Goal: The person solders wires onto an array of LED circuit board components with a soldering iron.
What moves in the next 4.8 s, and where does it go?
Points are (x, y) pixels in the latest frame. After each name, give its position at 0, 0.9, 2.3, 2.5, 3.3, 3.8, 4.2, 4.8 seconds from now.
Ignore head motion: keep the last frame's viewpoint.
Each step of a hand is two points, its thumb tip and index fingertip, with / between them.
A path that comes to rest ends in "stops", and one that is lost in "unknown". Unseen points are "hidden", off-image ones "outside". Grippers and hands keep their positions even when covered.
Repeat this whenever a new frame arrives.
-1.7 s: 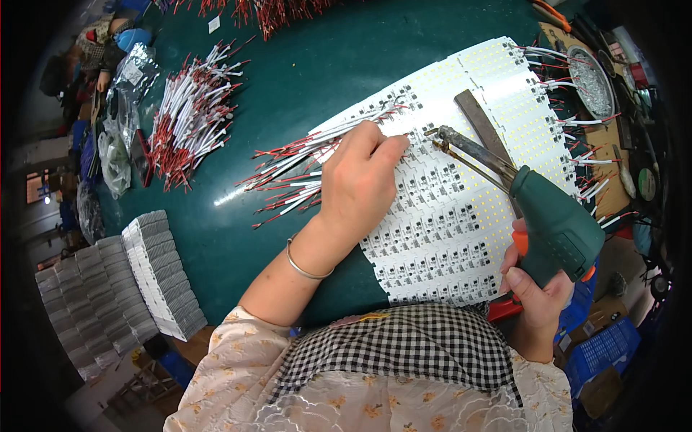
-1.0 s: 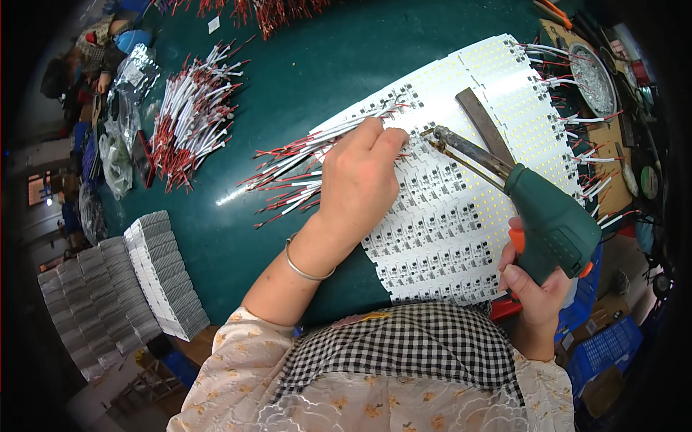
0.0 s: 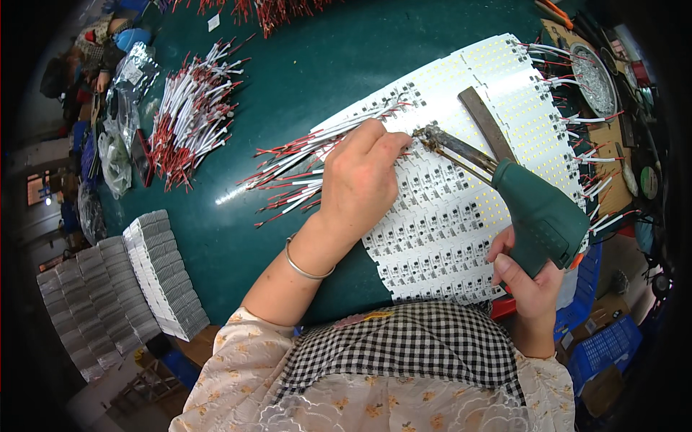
green soldering gun: (523, 197) (543, 214) (644, 142) (663, 164) (579, 168) (575, 168) (581, 165) (576, 176)
small bunch of red and white wires: hidden hidden hidden hidden (191, 149) (157, 157) (194, 185) (190, 190)
left hand: (389, 146)/(401, 141) (392, 151)/(410, 146) (381, 159)/(389, 145) (283, 159)/(282, 148) (226, 150)/(213, 141) (171, 149)/(166, 149) (202, 172)/(177, 162) (190, 170)/(190, 162)
right hand: (498, 258)/(505, 223) (513, 280)/(527, 232) (625, 156)/(627, 147) (642, 177)/(645, 165) (549, 232)/(567, 180) (541, 235)/(563, 181) (544, 236)/(560, 181) (537, 247)/(554, 191)

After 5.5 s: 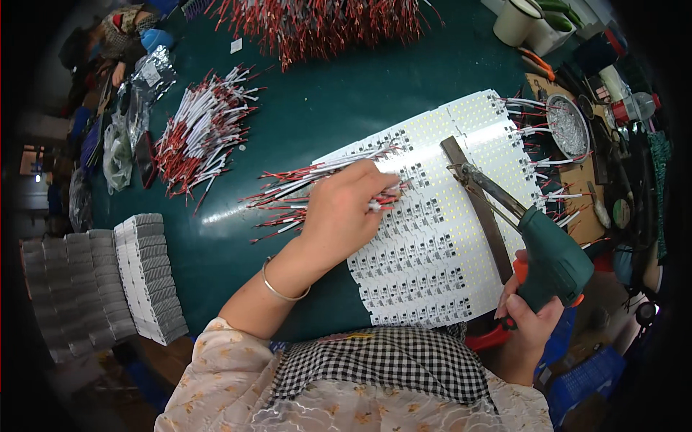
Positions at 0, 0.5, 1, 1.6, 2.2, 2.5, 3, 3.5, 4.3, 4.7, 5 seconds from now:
green soldering gun: (542, 239) (522, 233) (516, 231) (506, 229) (528, 224) (535, 234) (521, 248) (505, 249) (536, 249) (564, 267) (507, 271)
small bunch of red and white wires: (362, 203) (366, 204) (366, 203) (365, 200) (366, 199) (366, 185) (371, 186) (372, 189) (377, 188) (263, 225) (312, 271)
left hand: (376, 198)/(393, 182) (375, 197)/(402, 179) (372, 196)/(403, 178) (370, 194)/(402, 177) (372, 192)/(400, 177) (380, 184)/(404, 178) (383, 182)/(404, 180) (377, 186)/(406, 179) (372, 186)/(406, 179) (271, 221)/(290, 199) (323, 262)/(333, 252)
right hand: (511, 296)/(531, 247) (495, 294)/(512, 246) (486, 291)/(504, 245) (481, 284)/(496, 250) (500, 280)/(510, 240) (505, 286)/(518, 247) (493, 299)/(510, 259) (478, 298)/(494, 261) (500, 304)/(519, 262) (529, 318)/(555, 275) (473, 327)/(498, 277)

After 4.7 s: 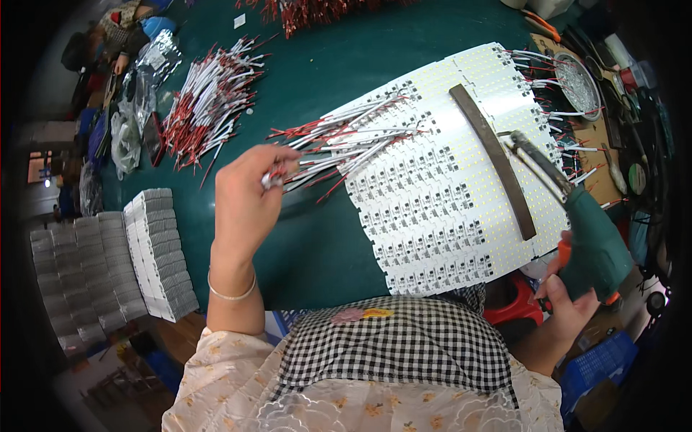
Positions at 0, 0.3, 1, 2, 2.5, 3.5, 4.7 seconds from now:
green soldering gun: (586, 221) (528, 224) (481, 218) (463, 221) (460, 223) (466, 234) (513, 211)
small bunch of red and white wires: (271, 179) (324, 230) (321, 216) (321, 218) (321, 218) (321, 216) (307, 220)
left hand: (280, 177)/(298, 151) (335, 221)/(345, 209) (322, 206)/(345, 188) (330, 209)/(347, 192) (329, 209)/(348, 189) (324, 210)/(352, 195) (313, 198)/(330, 180)
right hand: (554, 276)/(577, 232) (495, 286)/(518, 233) (455, 283)/(472, 234) (445, 280)/(451, 244) (442, 282)/(450, 244) (445, 293)/(451, 262) (479, 274)/(498, 228)

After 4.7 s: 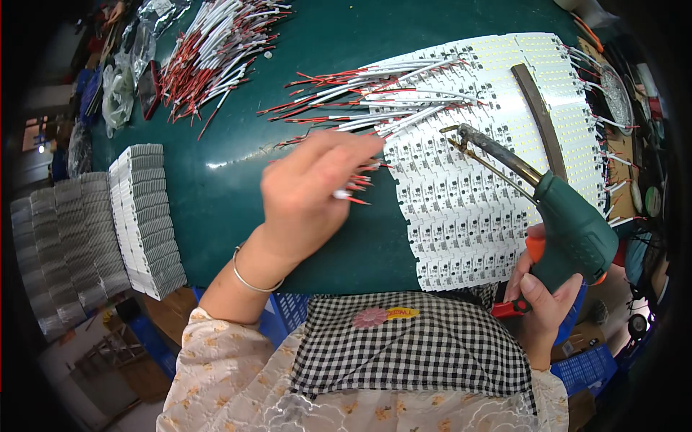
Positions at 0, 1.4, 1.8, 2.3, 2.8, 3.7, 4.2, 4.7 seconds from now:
green soldering gun: (562, 210) (524, 211) (512, 209) (543, 207) (534, 224) (513, 234) (565, 217) (560, 216)
small bunch of red and white wires: (337, 189) (360, 183) (360, 184) (364, 185) (362, 189) (362, 193) (361, 191) (368, 176)
left hand: (345, 161)/(377, 140) (364, 169)/(396, 158) (364, 170)/(396, 157) (364, 171)/(395, 158) (369, 174)/(401, 164) (372, 176)/(397, 165) (368, 178)/(400, 161) (372, 164)/(411, 143)
right hand: (526, 273)/(540, 225) (498, 278)/(510, 230) (488, 276)/(496, 239) (508, 270)/(521, 219) (502, 286)/(515, 239) (486, 297)/(490, 275) (529, 279)/(542, 233) (520, 283)/(538, 229)

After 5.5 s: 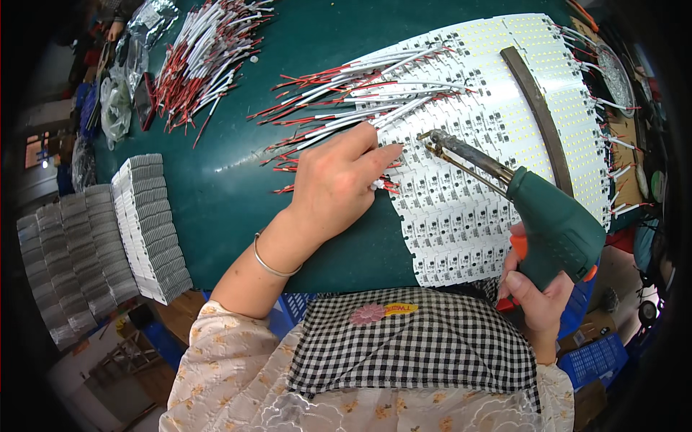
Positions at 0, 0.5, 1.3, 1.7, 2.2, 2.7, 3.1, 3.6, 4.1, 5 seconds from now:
green soldering gun: (540, 204) (528, 204) (516, 207) (551, 208) (528, 221) (515, 230) (606, 222) (572, 210) (558, 209) (530, 201)
left hand: (361, 165)/(394, 150) (364, 163)/(397, 149) (360, 166)/(397, 149) (361, 165)/(397, 149) (355, 166)/(400, 154) (363, 165)/(401, 155) (364, 169)/(399, 158) (359, 152)/(390, 130) (370, 161)/(408, 144) (372, 163)/(409, 143)
right hand: (507, 278)/(519, 226) (498, 277)/(508, 233) (490, 276)/(498, 241) (514, 275)/(531, 222) (497, 283)/(508, 246) (489, 287)/(493, 270) (551, 282)/(575, 230) (534, 278)/(552, 224) (521, 279)/(539, 224) (502, 268)/(513, 230)

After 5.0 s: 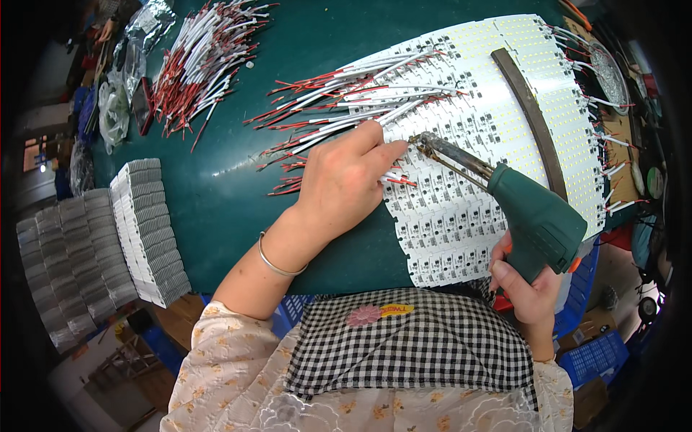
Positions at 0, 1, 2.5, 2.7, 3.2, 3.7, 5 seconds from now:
green soldering gun: (522, 201) (536, 219) (514, 226) (546, 214) hidden hidden (546, 206)
small bunch of red and white wires: (361, 177) (359, 175) (360, 179) (361, 178) (356, 169) (340, 150) (371, 172)
left hand: (365, 166)/(401, 146) (361, 162)/(403, 152) (365, 165)/(401, 156) (367, 163)/(401, 155) (363, 169)/(386, 155) (360, 131)/(374, 111) (375, 158)/(409, 146)
right hand: (496, 267)/(507, 229) (501, 285)/(513, 242) (490, 284)/(496, 267) (506, 281)/(524, 233) (645, 242)/(657, 201) unknown

